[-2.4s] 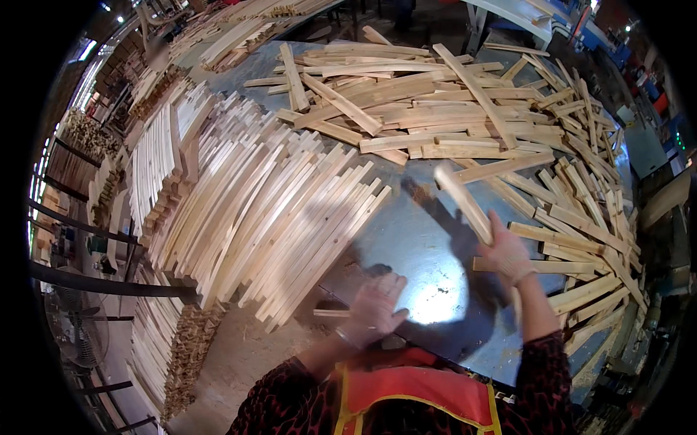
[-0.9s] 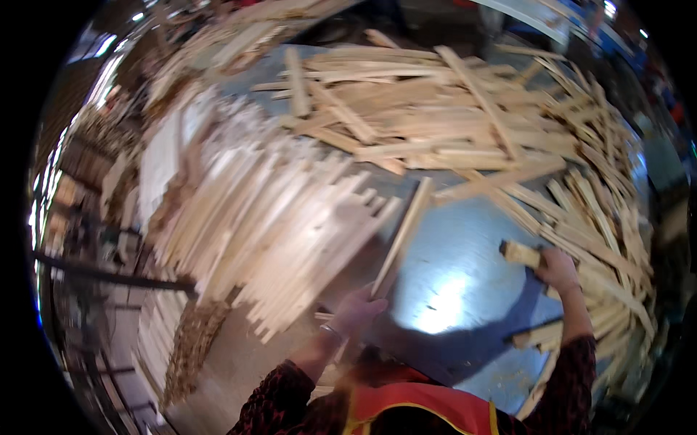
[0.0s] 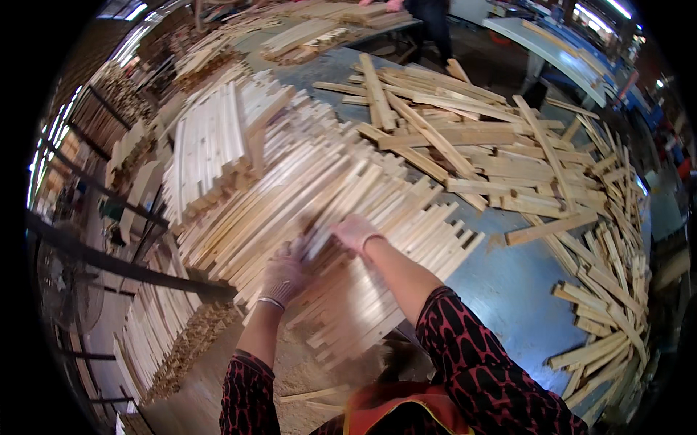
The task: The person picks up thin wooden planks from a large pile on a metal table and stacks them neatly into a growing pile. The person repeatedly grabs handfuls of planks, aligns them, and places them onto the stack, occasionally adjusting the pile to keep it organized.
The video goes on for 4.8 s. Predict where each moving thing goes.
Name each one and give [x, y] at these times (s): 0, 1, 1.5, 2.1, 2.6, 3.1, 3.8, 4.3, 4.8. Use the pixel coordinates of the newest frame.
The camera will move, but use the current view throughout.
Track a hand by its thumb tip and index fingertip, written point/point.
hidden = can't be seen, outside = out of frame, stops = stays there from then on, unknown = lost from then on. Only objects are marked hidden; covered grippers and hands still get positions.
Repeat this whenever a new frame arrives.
small bunch of wooden planks: hidden [534, 316] [476, 326] [415, 291] [406, 300] [406, 300] hidden hidden hidden
thin wooden plank: hidden hidden [606, 312] [606, 312] [551, 293] [426, 318] [423, 312] hidden hidden
thin wooden plank: hidden hidden hidden hidden hidden hidden [455, 284] [588, 219] hidden
thin wooden plank: hidden hidden hidden hidden hidden hidden [573, 300] [573, 300] [571, 315]
left hand: [312, 266]/[300, 236] [491, 356]/[500, 323] [454, 359]/[458, 359] [417, 327]/[407, 291] [472, 370]/[474, 346] [358, 369]/[363, 369] [405, 347]/[403, 314] [556, 278]/[554, 243] [523, 324]/[534, 309]
right hand: [333, 226]/[340, 238] [514, 340]/[516, 330] [498, 326]/[486, 316] [509, 311]/[510, 295] [544, 293]/[547, 281] [460, 290]/[460, 304] [437, 307]/[440, 304] [545, 320]/[546, 313] [591, 371]/[595, 374]

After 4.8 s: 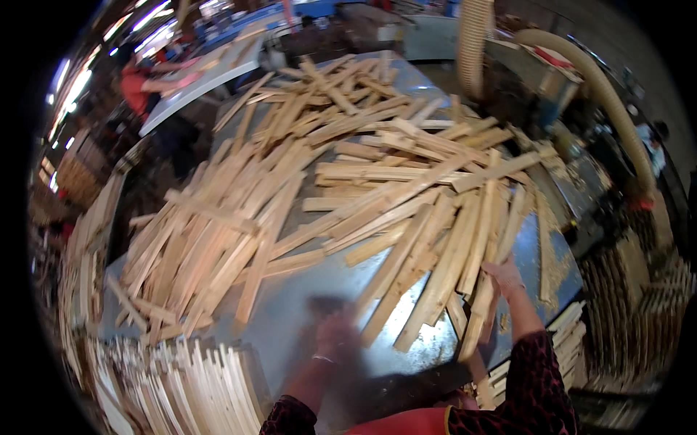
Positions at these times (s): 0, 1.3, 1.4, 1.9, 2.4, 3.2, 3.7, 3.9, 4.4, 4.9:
thin wooden plank: [392, 263] [270, 404] [268, 407] [268, 407] hidden hidden hidden hidden hidden hidden
thin wooden plank: hidden [370, 279] [366, 286] [353, 313] [278, 408] hidden hidden hidden hidden hidden
thin wooden plank: hidden hidden hidden [379, 250] [338, 361] [571, 341] [533, 372] hidden hidden hidden
small bunch of wooden planks: hidden hidden hidden hidden hidden [398, 263] [412, 271] [389, 345] [307, 394] [277, 411]
left hand: [351, 332]/[347, 311] [299, 425]/[273, 411] [312, 411]/[287, 395] [352, 377]/[335, 351] outside/[290, 432] [373, 333]/[349, 305] [392, 349]/[378, 313] [377, 406]/[386, 375] outside/[319, 426] [329, 426]/[304, 410]
right hand: [486, 263]/[500, 250] [332, 334]/[316, 322] [353, 316]/[346, 307] [399, 243]/[389, 234] [340, 359]/[346, 357] [550, 348]/[563, 342] [547, 347]/[555, 343] [527, 332]/[535, 317] [308, 406]/[313, 385] [420, 278]/[435, 268]

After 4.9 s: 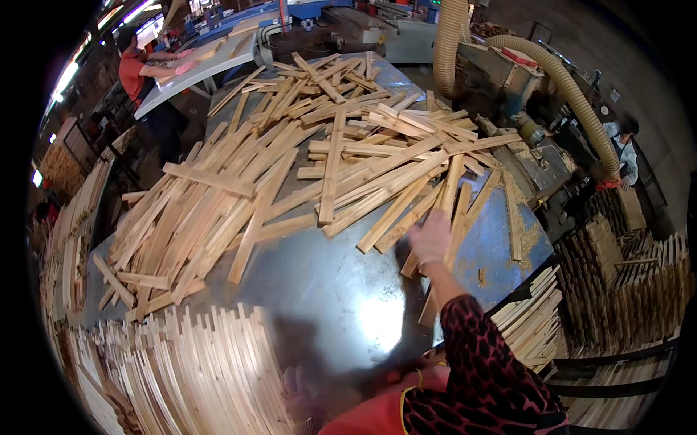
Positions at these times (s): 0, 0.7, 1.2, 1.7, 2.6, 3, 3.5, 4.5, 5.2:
thin wooden plank: [394, 212] [380, 268] [238, 384] hidden hidden hidden hidden hidden hidden
small bunch of wooden planks: [438, 217] [442, 218] [319, 303] [238, 364] [291, 375] hidden hidden hidden hidden
thin wooden plank: hidden hidden hidden hidden [302, 203] [320, 188] [336, 267] [307, 330] [231, 398]
thin wooden plank: hidden hidden hidden hidden hidden hidden hidden [363, 234] [321, 274]
left hand: [326, 386]/[301, 368] [359, 340]/[348, 317] [235, 393]/[225, 375] [278, 426]/[250, 418] [216, 423]/[192, 415] [303, 396]/[283, 383] [324, 377]/[305, 362] [326, 350]/[332, 345] [240, 403]/[235, 400]
right hand: [412, 232]/[424, 224] [443, 228]/[435, 212] [328, 321]/[319, 297] [252, 376]/[232, 354] [329, 252]/[324, 225] [321, 205]/[322, 177] [352, 320]/[349, 290] [340, 249]/[324, 231] [338, 286]/[335, 280]

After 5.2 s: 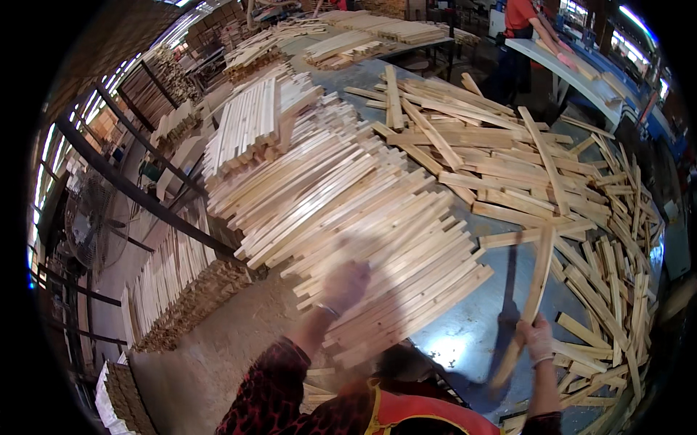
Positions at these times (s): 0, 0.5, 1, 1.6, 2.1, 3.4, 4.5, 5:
thin wooden plank: [530, 307] [438, 310] [438, 310] [438, 310] [438, 310] hidden hidden hidden
thin wooden plank: hidden hidden [521, 356] [478, 328] [458, 328] [451, 315] hidden hidden
pair of wooden planks: hidden hidden [589, 330] [560, 315] [474, 335] [460, 319] hidden hidden
thin wooden plank: hidden hidden hidden hidden [580, 349] [514, 355] [460, 346] [474, 324]
thin wooden plank: hidden hidden hidden hidden [597, 326] [584, 290] [525, 295] [628, 179]
thin wooden plank: hidden hidden hidden hidden hidden hidden [557, 268] [538, 261]
left hand: [364, 277]/[362, 270] [299, 237]/[300, 218] [447, 365]/[459, 338] [439, 370]/[440, 363] [419, 383]/[423, 351] [453, 369]/[452, 359] [445, 377]/[447, 360] [440, 346]/[446, 333]
right hand: [521, 323]/[521, 318] [482, 333]/[493, 315] [521, 332]/[528, 310] [550, 340]/[550, 327] [459, 338]/[463, 339] [587, 308]/[591, 295] [482, 344]/[482, 327] [523, 267]/[520, 265]

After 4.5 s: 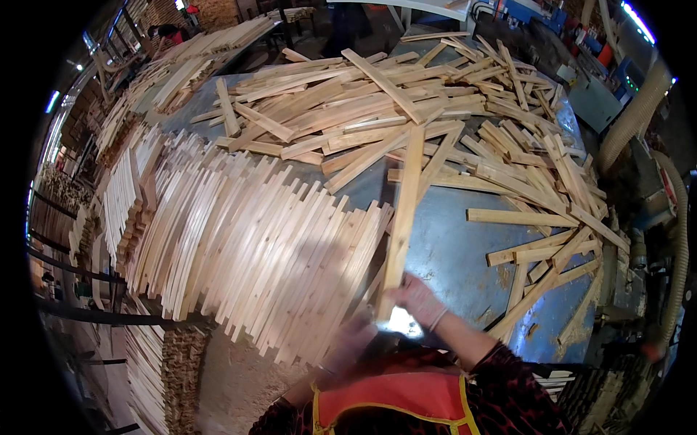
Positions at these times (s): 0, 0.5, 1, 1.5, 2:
thin wooden plank: [368, 296] [379, 267] [369, 274] hidden hidden
thin wooden plank: [403, 217] [487, 56] hidden hidden hidden
thin wooden plank: [431, 174] [425, 177] [422, 261] [514, 46] hidden
small bunch of wooden planks: hidden [523, 189] [523, 189] [531, 191] [510, 206]
left hand: [376, 330]/[373, 312] [362, 302]/[360, 288] [365, 313]/[361, 291] [371, 327]/[373, 304] [364, 335]/[359, 310]
right hand: [388, 284]/[387, 267] [409, 190]/[409, 189] [404, 297]/[399, 286] [513, 179]/[532, 162] [517, 227]/[522, 204]

